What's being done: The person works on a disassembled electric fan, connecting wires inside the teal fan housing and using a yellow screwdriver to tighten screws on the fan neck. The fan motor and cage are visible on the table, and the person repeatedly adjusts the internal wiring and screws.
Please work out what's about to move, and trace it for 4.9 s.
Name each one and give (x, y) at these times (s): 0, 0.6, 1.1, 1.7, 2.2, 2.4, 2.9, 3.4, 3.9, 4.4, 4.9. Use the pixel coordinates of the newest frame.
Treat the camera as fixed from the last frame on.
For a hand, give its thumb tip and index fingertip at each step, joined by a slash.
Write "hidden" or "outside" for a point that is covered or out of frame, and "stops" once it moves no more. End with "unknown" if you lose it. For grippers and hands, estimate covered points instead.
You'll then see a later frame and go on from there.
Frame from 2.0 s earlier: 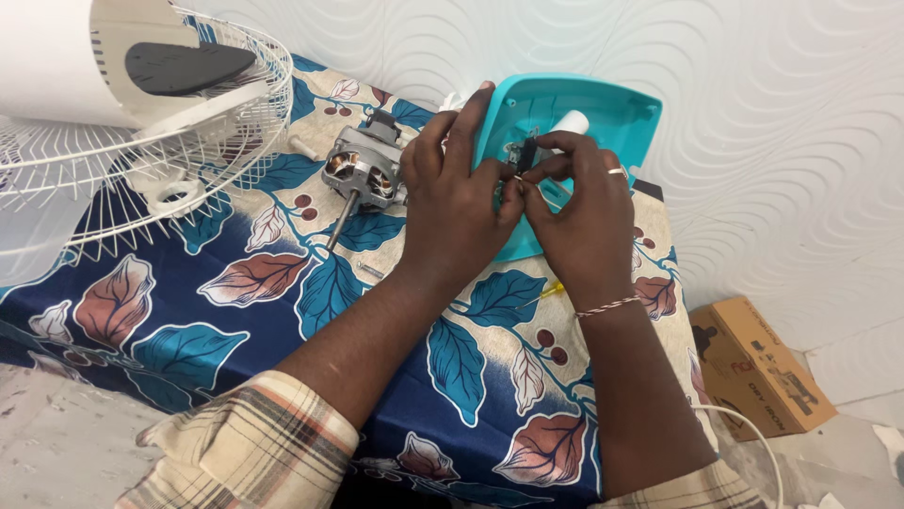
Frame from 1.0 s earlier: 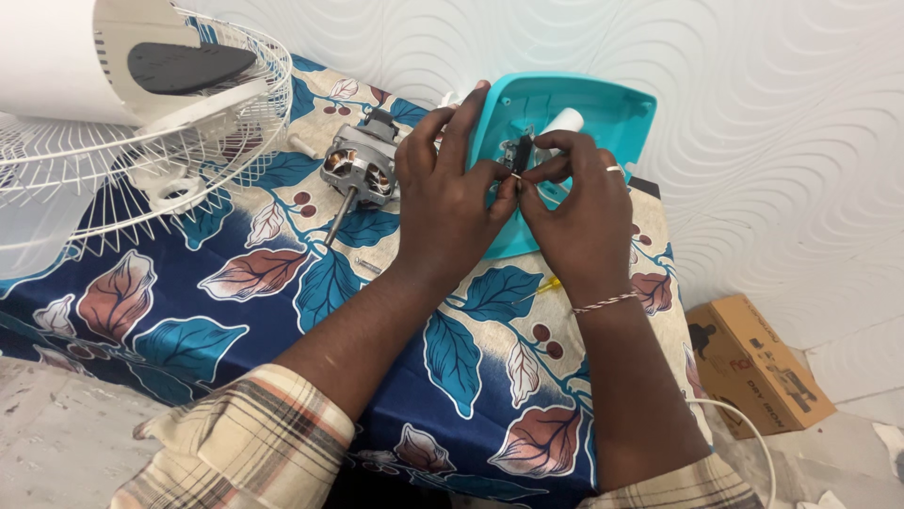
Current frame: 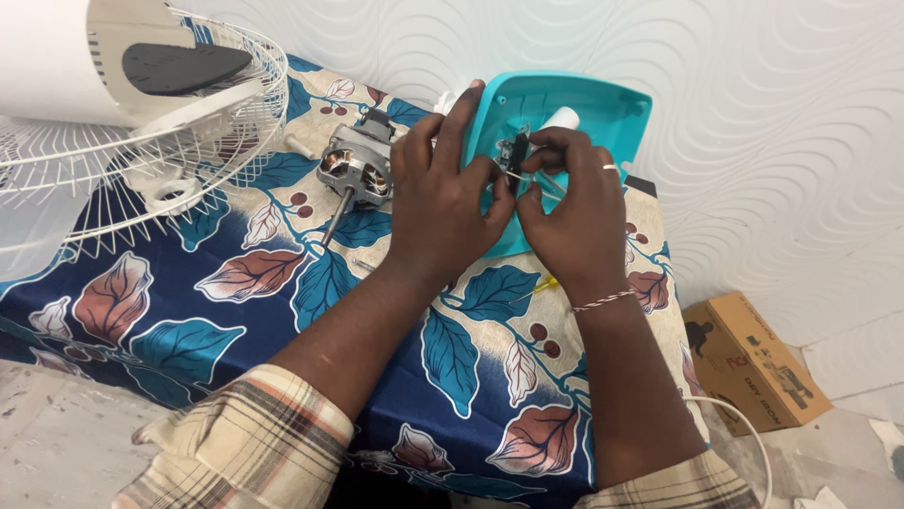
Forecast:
small metal screw: hidden hidden hidden hidden (351, 343) (351, 343) (347, 342) (395, 291) (547, 145) (553, 138) (543, 140)
left hand: (496, 184)/(481, 177) (500, 182)/(493, 151) (487, 174)/(468, 122) (455, 178)/(446, 152) (323, 248)/(310, 225) (332, 280)/(321, 269) (350, 356)/(342, 334) (386, 297)/(394, 295) (472, 164)/(461, 146) (528, 151)/(543, 97) (528, 145)/(533, 120)
right hand: (532, 186)/(536, 141) (695, 170)/(697, 143) (629, 206)/(622, 212) (629, 207)/(618, 206) (631, 197)/(614, 197) (628, 195)/(615, 193) (586, 200)/(567, 206) (440, 267)/(435, 238) (563, 150)/(590, 126) (569, 134)/(596, 92) (555, 138)/(590, 89)

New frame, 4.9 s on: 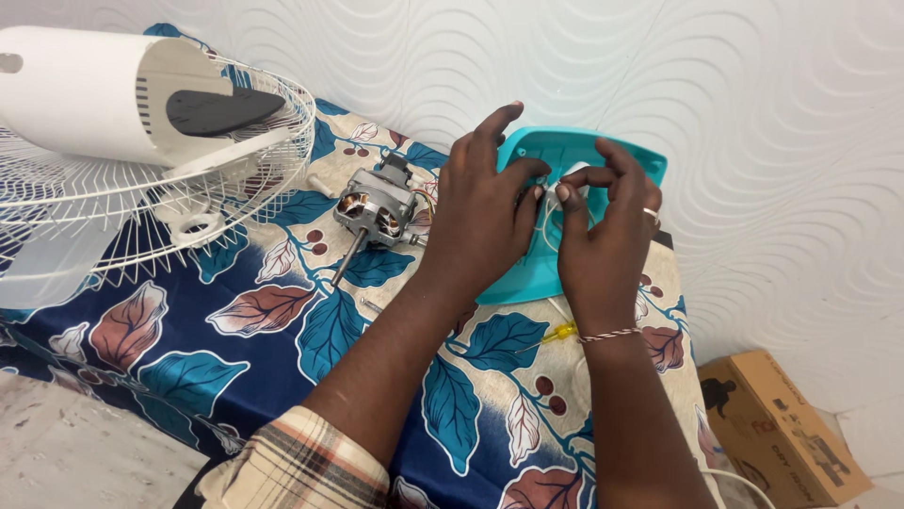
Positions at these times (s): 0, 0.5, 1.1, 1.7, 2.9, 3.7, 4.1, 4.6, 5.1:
left hand: (535, 193)/(540, 170) (526, 192)/(540, 166) (526, 194)/(526, 171) (538, 198)/(533, 175) (528, 206)/(533, 182) (514, 208)/(535, 178) stops
right hand: (562, 186)/(597, 142) (554, 183)/(584, 133) (548, 192)/(593, 121) (547, 189)/(602, 120) (597, 168)/(647, 125) (525, 216)/(539, 186) (524, 201)/(536, 194) stops

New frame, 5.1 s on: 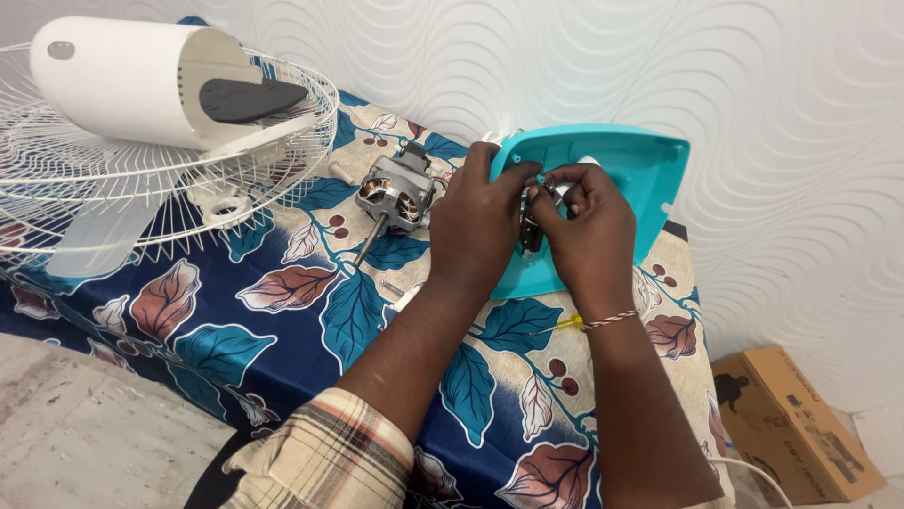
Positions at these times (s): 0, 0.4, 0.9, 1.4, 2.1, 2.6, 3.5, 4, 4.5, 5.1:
right hand: (532, 189)/(546, 182) (527, 195)/(543, 173) (622, 191)/(630, 175) (622, 188)/(620, 173) (686, 166)/(655, 162) (597, 174)/(599, 149) (549, 188)/(550, 180) (541, 193)/(546, 186) stops

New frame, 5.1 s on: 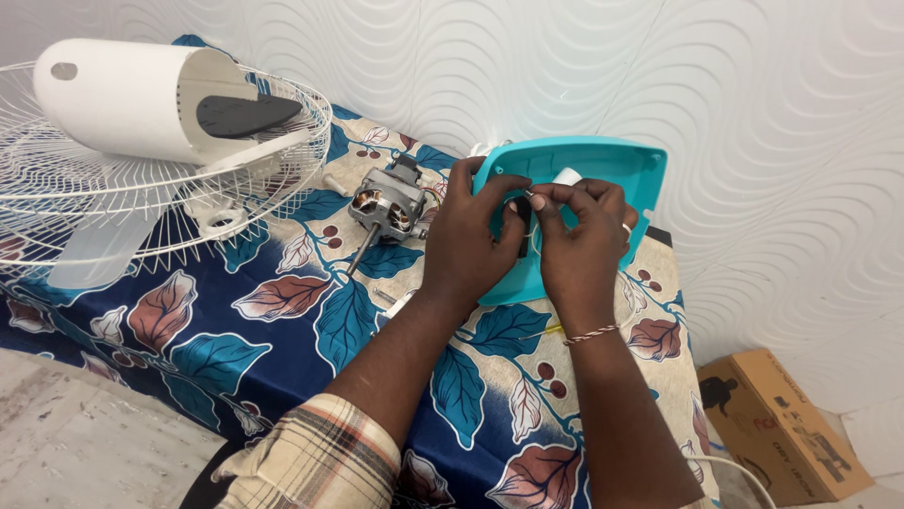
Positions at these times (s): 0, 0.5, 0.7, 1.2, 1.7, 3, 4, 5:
left hand: (517, 210)/(523, 179) (519, 210)/(521, 172) (519, 209)/(521, 174) (520, 208)/(520, 177) (348, 255)/(353, 243) (393, 256)/(390, 246) (576, 188)/(542, 117) (551, 199)/(540, 136)
right hand: (533, 202)/(539, 196) (531, 202)/(541, 191) (531, 203)/(536, 193) (527, 200)/(535, 196) (526, 206)/(532, 200) (454, 254)/(443, 239) (593, 182)/(598, 177) (556, 201)/(561, 196)

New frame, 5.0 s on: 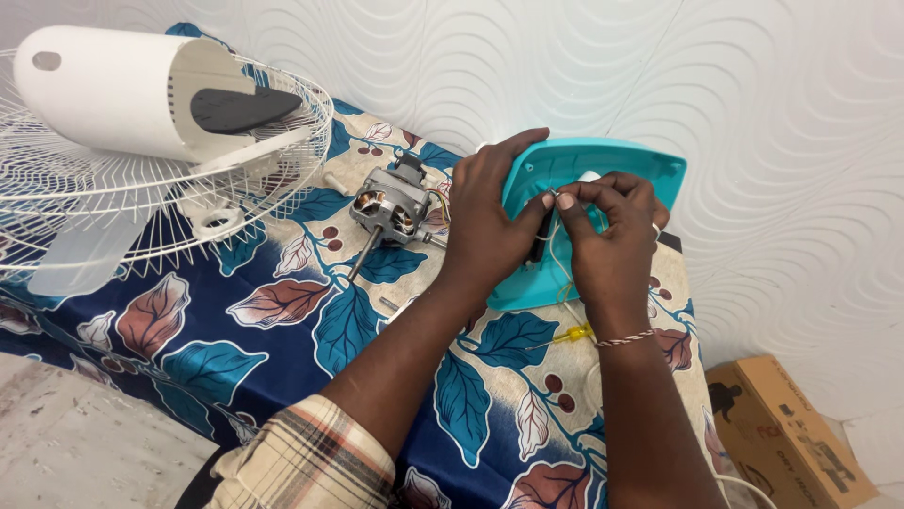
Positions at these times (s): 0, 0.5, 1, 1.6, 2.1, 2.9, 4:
teal plastic fan housing: (582, 218) (584, 219) (576, 225) (576, 231) (582, 244) (574, 242) (571, 238)
yellow screwdriver: (576, 334) (576, 334) (576, 334) (576, 334) (576, 334) (646, 317) (657, 328)
left hand: (552, 200)/(542, 133) (546, 202)/(538, 135) (545, 198)/(531, 140) stops
right hand: (557, 201)/(563, 196) (552, 202)/(561, 200) (548, 203)/(560, 195) (607, 262)/(597, 262) (610, 332)/(603, 311) (664, 287)/(671, 280) (717, 270)/(685, 284)

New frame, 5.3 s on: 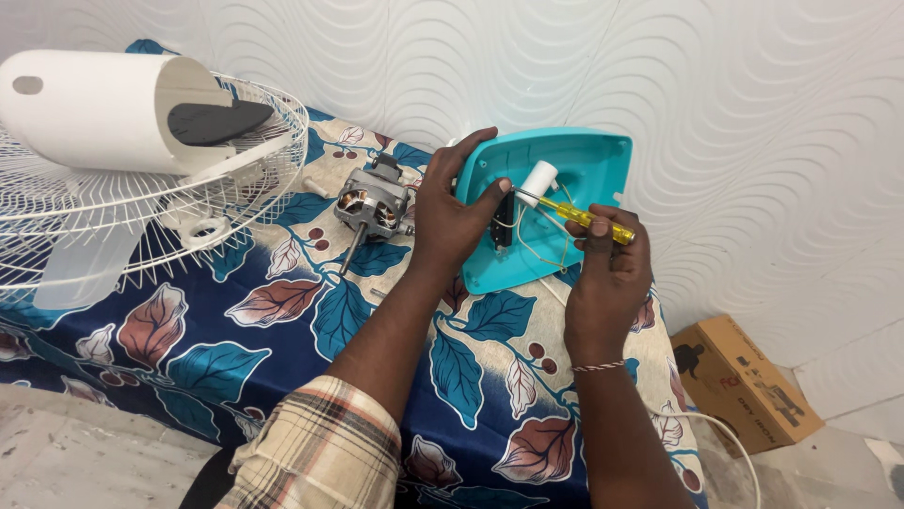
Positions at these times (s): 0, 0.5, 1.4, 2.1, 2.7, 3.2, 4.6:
yellow screwdriver: (572, 213) (566, 217) (553, 225) (557, 225) (554, 222) stops
right hand: (599, 219)/(595, 210) (578, 229)/(588, 221) (564, 231)/(583, 226) (570, 234)/(590, 229) (573, 234)/(591, 219) (569, 239)/(574, 221) (560, 235)/(570, 224)

